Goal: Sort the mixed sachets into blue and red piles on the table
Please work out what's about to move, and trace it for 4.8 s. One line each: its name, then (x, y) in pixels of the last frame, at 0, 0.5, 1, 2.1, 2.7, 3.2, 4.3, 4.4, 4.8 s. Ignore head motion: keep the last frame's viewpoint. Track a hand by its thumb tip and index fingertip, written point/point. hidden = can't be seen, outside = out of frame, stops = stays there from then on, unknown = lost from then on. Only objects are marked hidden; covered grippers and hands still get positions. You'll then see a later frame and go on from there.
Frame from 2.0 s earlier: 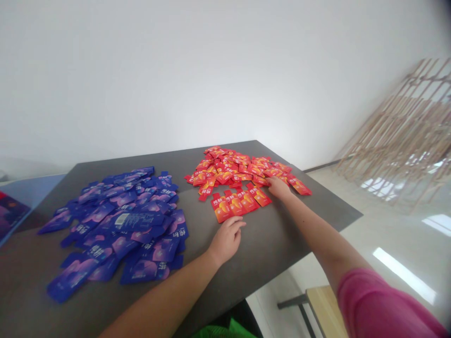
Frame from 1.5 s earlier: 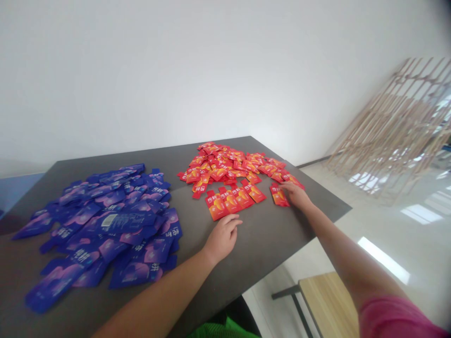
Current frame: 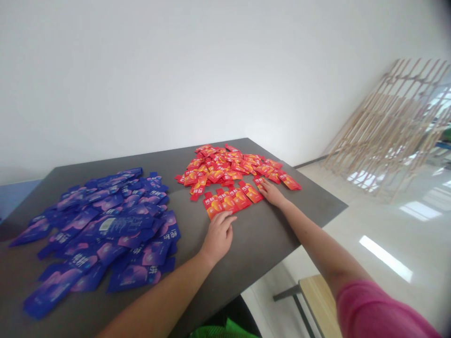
red sachet: (290, 182) (290, 182) (290, 182) (288, 180) (288, 178) (292, 183) (293, 199) (284, 213) (230, 242)
left hand: (230, 226)/(238, 219) (229, 225)/(238, 219) (230, 225)/(238, 219) (230, 226)/(239, 221) (231, 227)/(239, 221) (231, 227)/(239, 222) (228, 224)/(237, 218) (224, 220)/(233, 215) (212, 215)/(219, 211)
right hand: (260, 189)/(258, 183) (255, 201)/(251, 194) (258, 198)/(255, 193) (286, 187)/(290, 178) (290, 183)/(289, 179) (274, 192)/(275, 187) (297, 212)/(293, 206) (289, 228)/(284, 222) (236, 265)/(232, 255)

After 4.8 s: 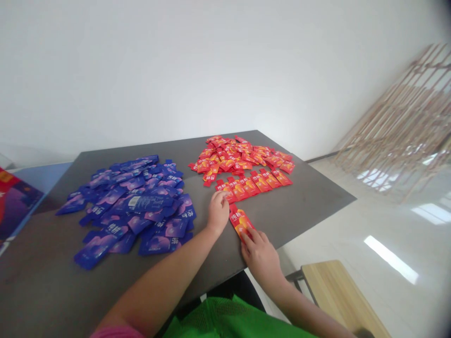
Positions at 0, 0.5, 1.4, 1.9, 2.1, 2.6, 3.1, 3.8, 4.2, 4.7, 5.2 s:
red sachet: (287, 167) (287, 167) (296, 173) (307, 191) (300, 196) (259, 213) (259, 216) stops
red sachet: (211, 175) (211, 175) (211, 175) (211, 175) (211, 175) (211, 175) (211, 175) (211, 173) (233, 188) (276, 218) (273, 211)
left hand: (224, 199)/(231, 195) (223, 200)/(230, 196) (250, 228)/(260, 232) (247, 224)/(256, 221) (240, 221)/(238, 204) (238, 223)/(236, 207) (238, 223)/(238, 208) (216, 180)/(207, 175) (208, 182)/(205, 179) (248, 217)/(255, 208) (247, 237)/(252, 230)
right hand: (245, 243)/(241, 235) (250, 231)/(250, 221) (299, 180)/(299, 180) (312, 201)/(310, 199) (307, 209)/(304, 208) (273, 225)/(269, 227) (271, 229)/(263, 218) (268, 225)/(262, 216) (270, 222)/(265, 214) (284, 214)/(277, 208) (278, 211)/(276, 205)

